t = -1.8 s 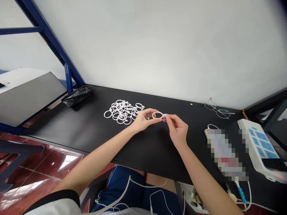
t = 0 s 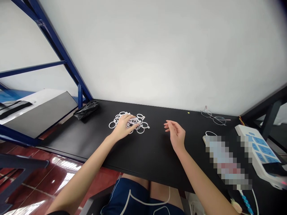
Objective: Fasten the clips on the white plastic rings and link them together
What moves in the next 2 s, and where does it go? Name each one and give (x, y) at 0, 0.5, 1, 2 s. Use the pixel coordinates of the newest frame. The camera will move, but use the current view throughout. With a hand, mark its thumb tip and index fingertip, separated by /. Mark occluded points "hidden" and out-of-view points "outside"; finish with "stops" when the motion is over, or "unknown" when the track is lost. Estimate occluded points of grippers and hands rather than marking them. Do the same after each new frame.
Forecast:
pile of white plastic rings: (128, 122) (128, 122) (128, 122) (136, 124)
left hand: (138, 124)/(137, 118) (129, 124)/(128, 116) (114, 111)/(115, 108) (138, 121)/(138, 115)
right hand: (170, 122)/(166, 122) (165, 124)/(164, 123) (138, 137)/(147, 122) (133, 126)/(140, 117)

